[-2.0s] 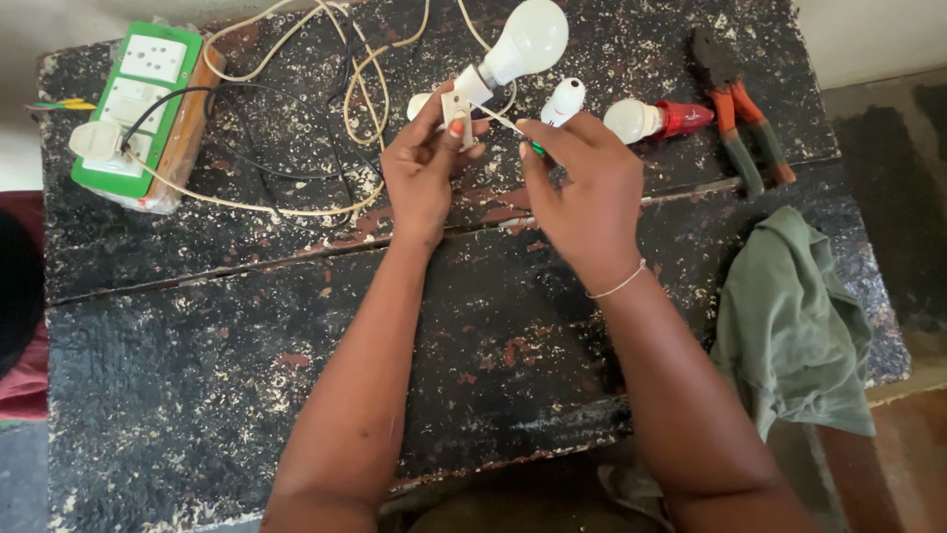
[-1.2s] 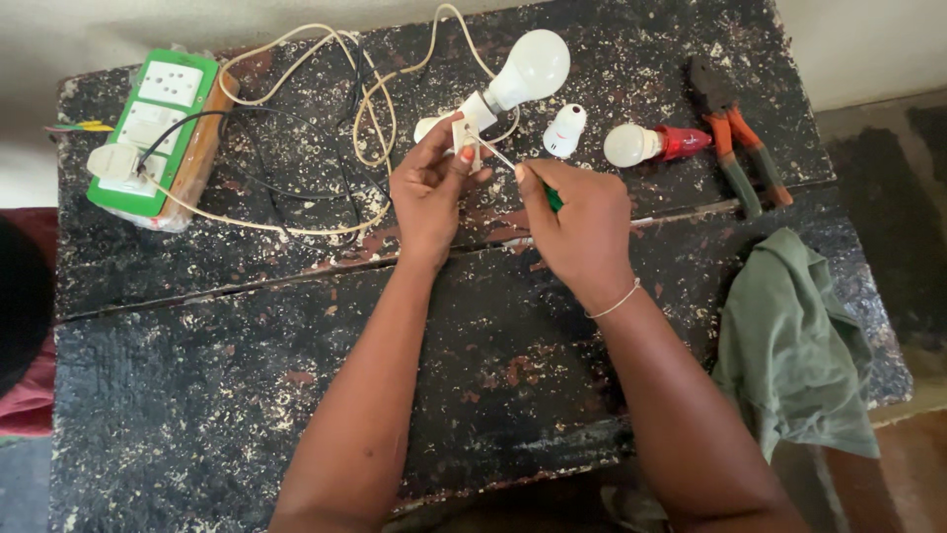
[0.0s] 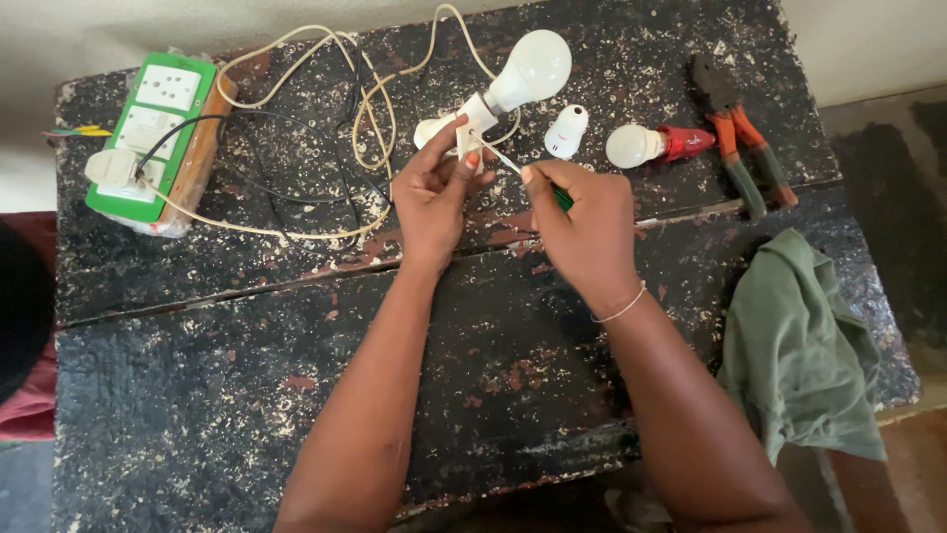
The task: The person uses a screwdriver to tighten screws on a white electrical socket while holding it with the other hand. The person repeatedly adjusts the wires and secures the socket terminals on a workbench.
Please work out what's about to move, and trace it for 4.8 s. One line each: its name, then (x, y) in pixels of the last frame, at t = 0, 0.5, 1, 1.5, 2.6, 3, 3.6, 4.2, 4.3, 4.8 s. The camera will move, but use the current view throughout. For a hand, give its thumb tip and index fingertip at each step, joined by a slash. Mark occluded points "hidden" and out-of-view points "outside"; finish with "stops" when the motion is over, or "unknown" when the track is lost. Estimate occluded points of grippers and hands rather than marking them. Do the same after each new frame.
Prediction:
green-handled screwdriver: (543, 185) (541, 186) (541, 184) (543, 183) (549, 181) (550, 179) (550, 179) (552, 179) (553, 174) (536, 164)
right hand: (527, 169)/(525, 176) (526, 170)/(525, 174) (525, 170)/(524, 175) (526, 169)/(524, 177) (532, 167)/(528, 181) (534, 166)/(529, 179) (532, 168)/(529, 178) (535, 173)/(530, 173) (539, 168)/(536, 152) (535, 177)/(522, 153)

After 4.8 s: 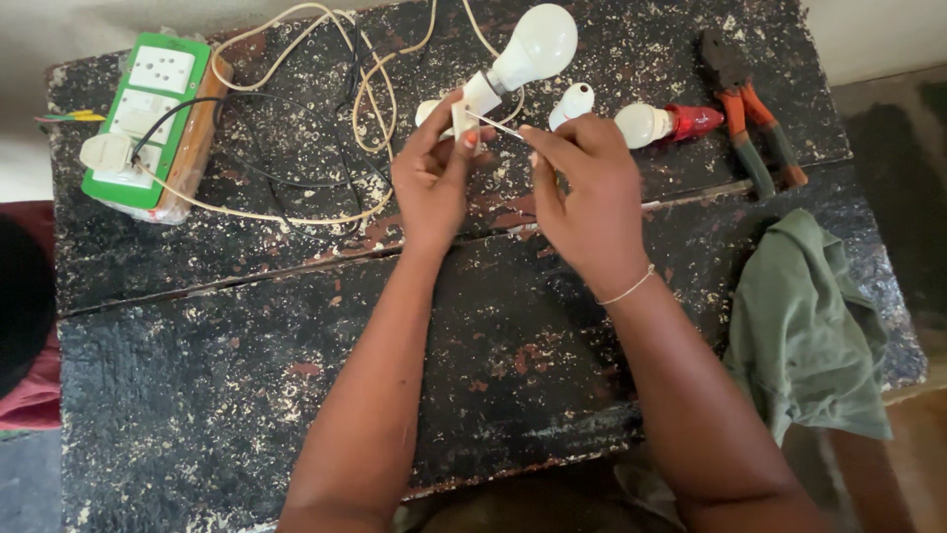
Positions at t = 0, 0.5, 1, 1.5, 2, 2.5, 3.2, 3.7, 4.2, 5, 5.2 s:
small white electrical socket: (466, 124) (459, 123) (461, 121) (456, 128) (481, 147) (483, 152) (488, 152) (481, 146) (485, 144) (475, 139) (476, 139)
green-handled screwdriver: (540, 144) (564, 134) (564, 145) (503, 178) (506, 187) stops
left hand: (473, 133)/(458, 92) (459, 130)/(449, 96) (474, 135)/(456, 99) (469, 139)/(429, 94) (483, 155)/(474, 104) (488, 162)/(476, 105) (495, 157)/(480, 107) (502, 160)/(475, 103) (503, 158)/(473, 95) (493, 152)/(454, 91) (495, 150)/(453, 90)
right hand: (539, 157)/(526, 131) (552, 139)/(565, 122) (582, 120)/(597, 112) (507, 176)/(513, 166) (516, 150)/(503, 130) (513, 151)/(510, 137) (525, 151)/(513, 132) (512, 147)/(517, 137) (511, 147)/(518, 136) (503, 162)/(511, 148) (500, 164)/(500, 130)

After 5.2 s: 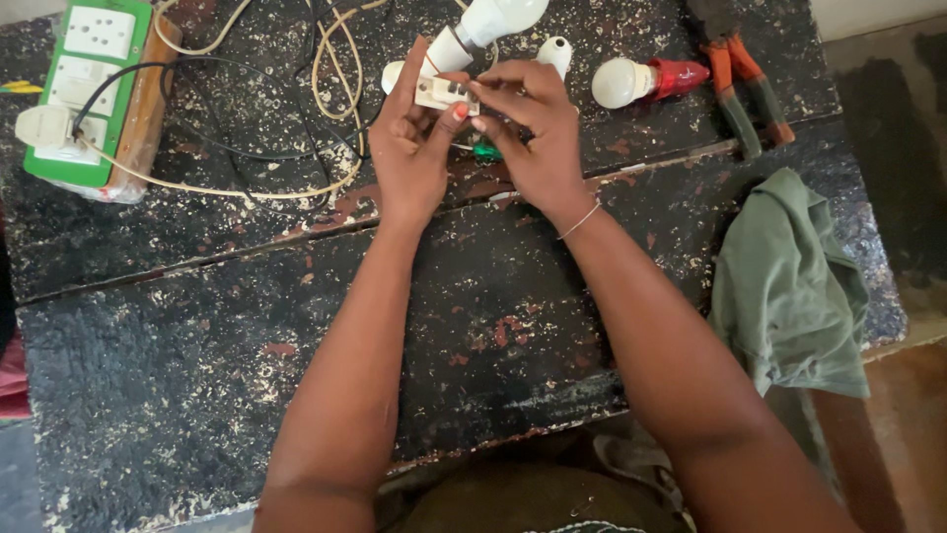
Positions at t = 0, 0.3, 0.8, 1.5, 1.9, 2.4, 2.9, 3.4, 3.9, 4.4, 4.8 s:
left hand: (468, 109)/(421, 41) (464, 104)/(412, 37) (458, 107)/(414, 41) (453, 104)/(412, 41) (459, 107)/(420, 38) (462, 110)/(422, 37) (465, 110)/(430, 37) (467, 113)/(440, 40) stops
right hand: (474, 124)/(472, 86) (479, 121)/(488, 70) (467, 118)/(465, 85) (466, 116)/(471, 95) (463, 116)/(465, 86) (486, 112)/(481, 82) (483, 112)/(484, 90) (487, 111)/(484, 92) (486, 111)/(491, 84) (484, 112)/(482, 95) (483, 110)/(485, 95)

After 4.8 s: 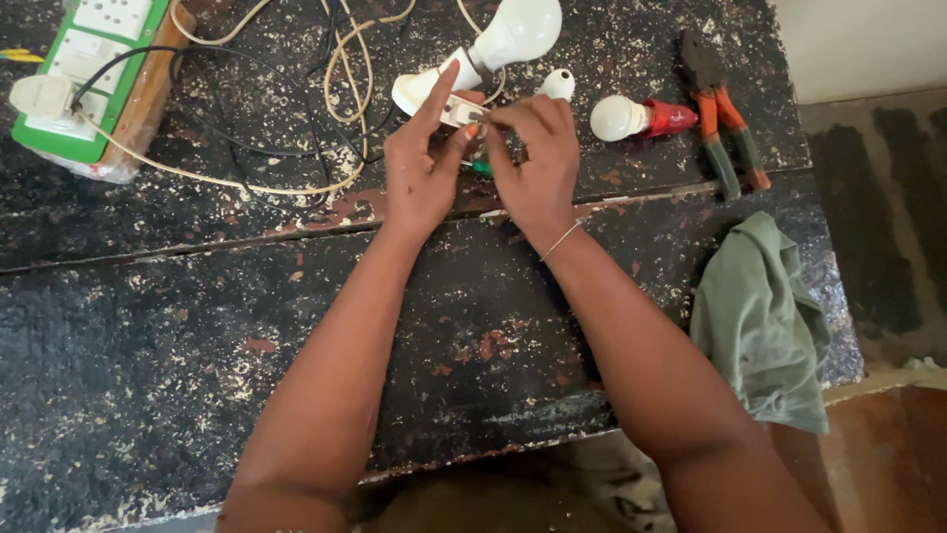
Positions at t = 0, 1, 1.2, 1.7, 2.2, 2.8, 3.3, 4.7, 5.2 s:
small white electrical socket: (462, 113) (461, 112) (459, 107) (462, 112) (458, 107) (458, 110) (459, 111) (450, 97) (458, 105)
left hand: (472, 124)/(453, 60) (472, 126)/(451, 60) (470, 123)/(447, 56) (473, 127)/(453, 59) (469, 122)/(447, 55) (469, 125)/(446, 57) (466, 125)/(447, 58) (452, 109)/(423, 46) (468, 117)/(445, 55)

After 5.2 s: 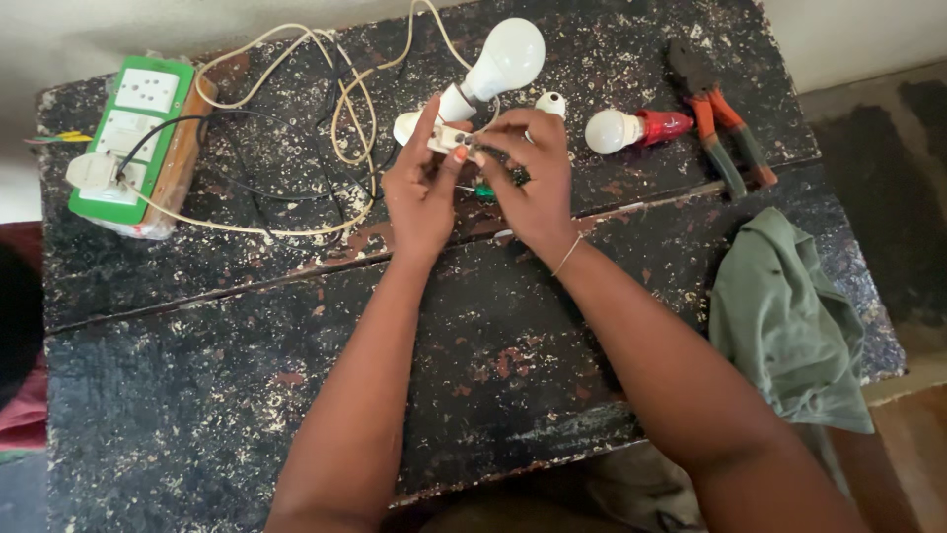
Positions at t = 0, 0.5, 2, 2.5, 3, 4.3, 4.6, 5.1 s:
small white electrical socket: (451, 141) (458, 139) (459, 145) (457, 146) (437, 139) (397, 132) stops
green-handled screwdriver: (485, 191) (485, 191) (485, 191) (485, 191) (487, 191) (492, 130) (478, 160) (476, 163)
left hand: (463, 150)/(435, 98) (468, 150)/(442, 96) (467, 156)/(441, 104) (465, 151)/(437, 99) (436, 136)/(422, 141) (374, 121)/(395, 100) (371, 122)/(398, 105) (379, 125)/(404, 105)
right hand: (480, 160)/(477, 140) (489, 152)/(491, 134) (484, 151)/(483, 141) (486, 157)/(489, 134) (471, 195)/(470, 171) (489, 136)/(488, 114) (477, 153)/(467, 140) (472, 156)/(464, 148)

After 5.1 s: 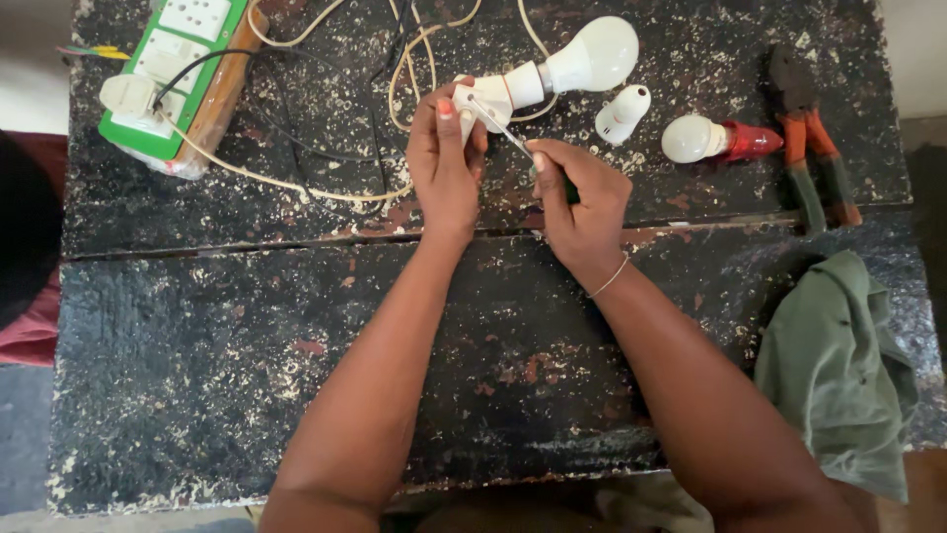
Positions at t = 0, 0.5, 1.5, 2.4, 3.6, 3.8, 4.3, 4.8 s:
small white electrical socket: (466, 113) (468, 108) (505, 120) (504, 117) (472, 105) (473, 107) (475, 106) (483, 98)
green-handled screwdriver: (540, 161) (542, 161) (571, 159) (564, 165) (551, 133) (545, 135) (542, 152) (544, 150)
left hand: (442, 103)/(471, 83) (461, 110)/(462, 79) (512, 134)/(489, 95) (516, 130)/(491, 88) (460, 104)/(472, 73) (457, 101)/(476, 73) (459, 101)/(476, 72) (473, 103)/(479, 68)
right hand: (540, 155)/(533, 144) (532, 156)/(537, 145) (552, 158)/(562, 135) (552, 158)/(567, 145) (550, 146)/(544, 105) (541, 145)/(542, 113) (536, 152)/(536, 133) (539, 152)/(537, 131)

